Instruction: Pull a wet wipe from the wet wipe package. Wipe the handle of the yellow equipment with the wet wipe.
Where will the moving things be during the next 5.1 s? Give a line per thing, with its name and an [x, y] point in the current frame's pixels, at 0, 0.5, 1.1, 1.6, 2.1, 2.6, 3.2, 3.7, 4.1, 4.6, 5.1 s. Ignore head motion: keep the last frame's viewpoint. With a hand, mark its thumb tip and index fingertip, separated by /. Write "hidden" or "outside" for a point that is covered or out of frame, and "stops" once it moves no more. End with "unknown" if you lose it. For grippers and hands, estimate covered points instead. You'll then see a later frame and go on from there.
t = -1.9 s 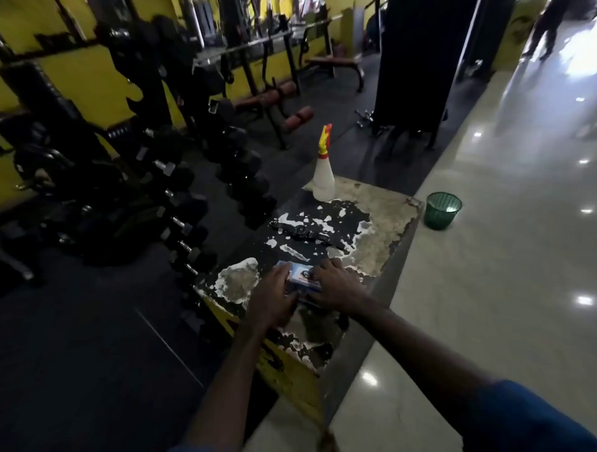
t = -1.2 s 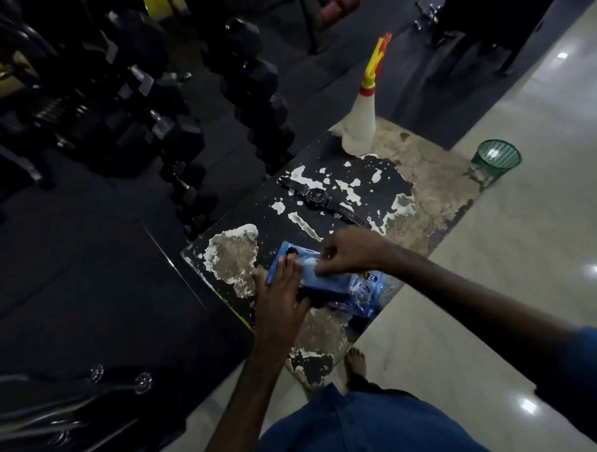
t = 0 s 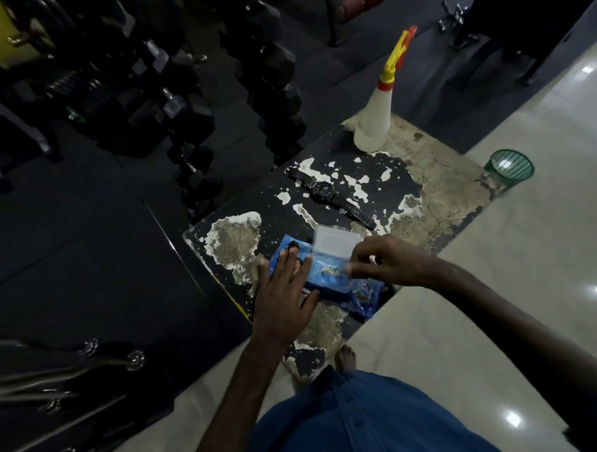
blue wet wipe package: [326, 278] [324, 278] [328, 279] [339, 280] [343, 270] [340, 269] [322, 342] hidden hidden hidden hidden
white wet wipe: hidden hidden [330, 267] [360, 247] [362, 243] [332, 260] [150, 439] hidden hidden hidden hidden
left hand: [315, 288]/[303, 256] [317, 288]/[304, 256] [318, 291]/[306, 257] [333, 291]/[312, 210] [331, 284]/[321, 251] [335, 280]/[317, 248] outside unknown
right hand: [344, 266]/[350, 269] [327, 267]/[328, 268] [332, 269]/[335, 262] [372, 234]/[355, 233] [371, 241]/[366, 231] [340, 256]/[336, 249] [147, 444]/[127, 420] unknown

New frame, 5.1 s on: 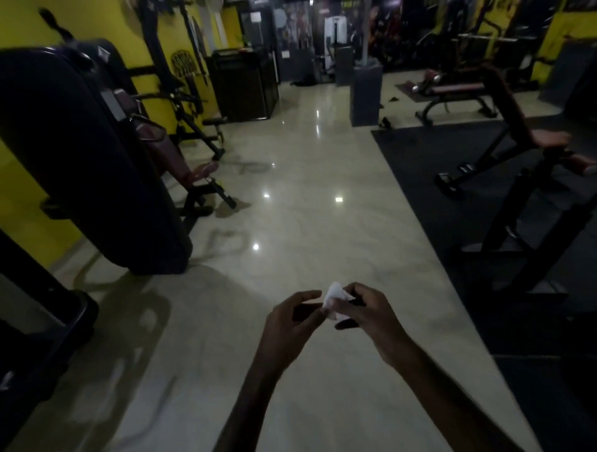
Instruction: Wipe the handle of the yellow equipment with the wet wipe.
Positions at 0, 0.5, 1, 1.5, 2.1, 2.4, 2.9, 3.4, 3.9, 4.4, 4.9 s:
white wet wipe: [337, 300] [278, 157] [252, 95] [249, 78] [249, 69] [245, 68] [238, 66] [229, 64] [223, 70] [212, 74] [206, 77]
left hand: [326, 309]/[322, 295] [234, 171]/[233, 160] [220, 113]/[219, 108] [227, 86]/[228, 81] [226, 76]/[226, 72] [227, 73]/[226, 69] [225, 69]/[224, 66] [220, 69]/[217, 67] [213, 71]/[212, 69] [204, 76]/[201, 72] [202, 76]/[199, 73]
right hand: [329, 304]/[337, 306] [279, 152]/[279, 153] [251, 96]/[254, 98] [246, 76]/[252, 80] [249, 68]/[249, 68] [246, 68]/[246, 68] [239, 64]/[238, 65] [230, 65]/[229, 65] [223, 70]/[223, 70] [212, 73]/[212, 75] [206, 77]/[206, 78]

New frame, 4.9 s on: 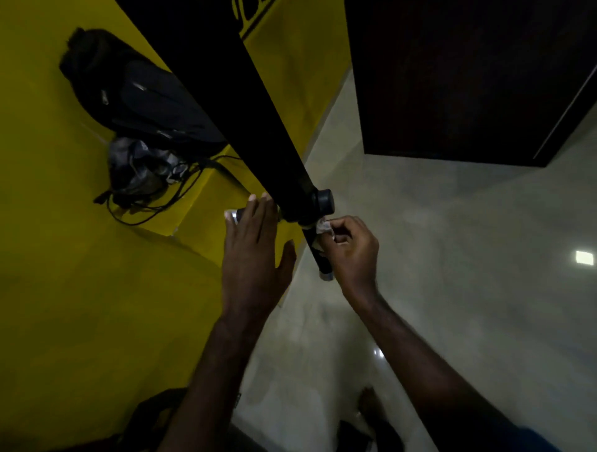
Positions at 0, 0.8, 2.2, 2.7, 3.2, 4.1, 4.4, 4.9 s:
white wet wipe: [325, 227] [318, 234] [328, 238] hidden hidden [336, 264] [337, 250] [344, 264]
left hand: [287, 240]/[268, 203] [285, 246]/[272, 206] [274, 251]/[272, 205] [266, 254]/[272, 207] [264, 257]/[275, 207] [272, 260]/[272, 208] [272, 258]/[273, 206] [273, 255]/[278, 206]
right hand: [324, 227]/[328, 232] [320, 230]/[328, 238] [333, 236]/[326, 230] unknown

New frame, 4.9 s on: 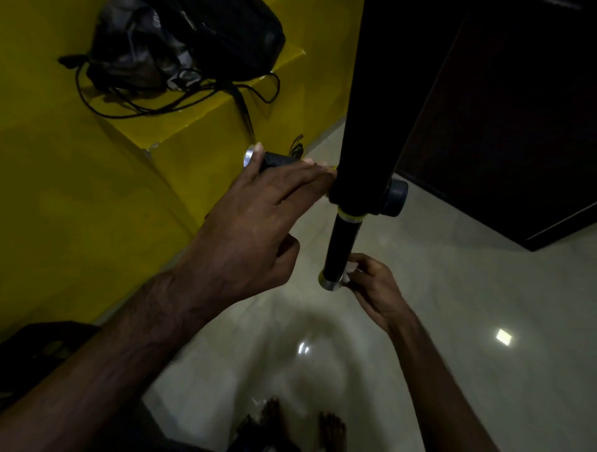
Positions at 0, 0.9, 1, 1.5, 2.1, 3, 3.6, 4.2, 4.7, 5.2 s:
white wet wipe: [347, 274] [318, 269] [318, 273] [327, 284] [330, 244] [323, 278] [347, 286] [344, 281] [378, 286] [339, 180]
left hand: [284, 232]/[323, 169] [279, 225]/[318, 170] [277, 226]/[317, 170] [277, 230]/[316, 172] [279, 229]/[313, 170] [286, 233]/[323, 173] [290, 237]/[322, 172] [288, 235]/[320, 171] [291, 240]/[326, 170] [249, 205]/[223, 151]
right hand: [345, 272]/[339, 260] [323, 282]/[324, 265] [326, 285]/[326, 273] [337, 293]/[338, 293] [344, 248]/[336, 240] [327, 292]/[313, 276] [349, 286]/[351, 280] [343, 289]/[335, 278] [373, 293]/[365, 283] [367, 200]/[363, 176]

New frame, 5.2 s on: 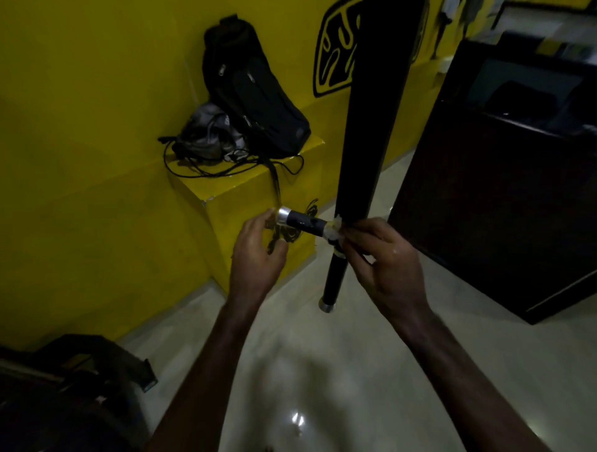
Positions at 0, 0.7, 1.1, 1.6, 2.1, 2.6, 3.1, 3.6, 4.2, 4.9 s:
white wet wipe: [334, 229] [292, 226] [302, 222] [315, 221] [300, 212] [315, 214] [327, 248] [318, 216] [314, 214] [309, 212]
left hand: [282, 241]/[272, 209] [270, 232]/[276, 210] [274, 226]/[283, 202] [272, 226]/[288, 203] [263, 223]/[287, 203] [258, 220]/[285, 202] [257, 223]/[288, 204] [259, 229]/[290, 213] [257, 233]/[288, 204] [255, 237]/[287, 214]
right hand: [348, 240]/[347, 228] [306, 226]/[307, 235] [306, 232]/[315, 223] [315, 233]/[324, 227] [303, 225]/[308, 220] [311, 222]/[323, 221] [314, 241]/[325, 241] [313, 213]/[319, 213] [310, 220]/[320, 215] [303, 225]/[309, 210]

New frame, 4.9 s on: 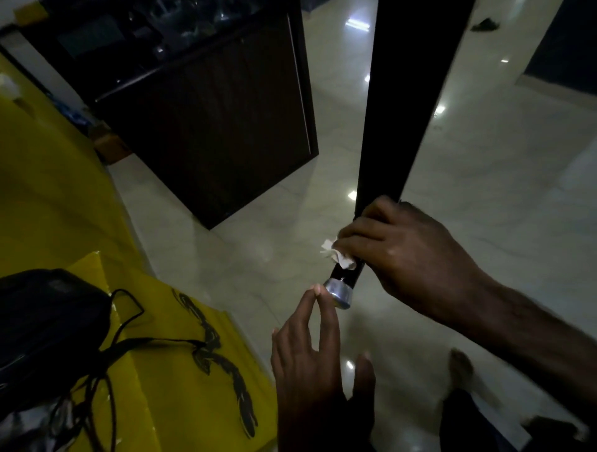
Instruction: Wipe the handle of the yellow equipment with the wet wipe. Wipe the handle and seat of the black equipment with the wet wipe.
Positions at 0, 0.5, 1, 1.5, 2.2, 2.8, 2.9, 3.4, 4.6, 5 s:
white wet wipe: [339, 253] [348, 305] [344, 284] [324, 290] [355, 295] outside outside outside hidden hidden
left hand: [368, 352]/[328, 292] [350, 350]/[319, 286] [334, 346]/[309, 284] [305, 348]/[285, 299] [339, 322]/[338, 285] [569, 237]/[573, 221] outside outside unknown
right hand: [363, 265]/[336, 253] [341, 318]/[337, 308] [347, 292]/[343, 278] [334, 305]/[328, 297] [372, 302]/[372, 293] outside outside outside unknown

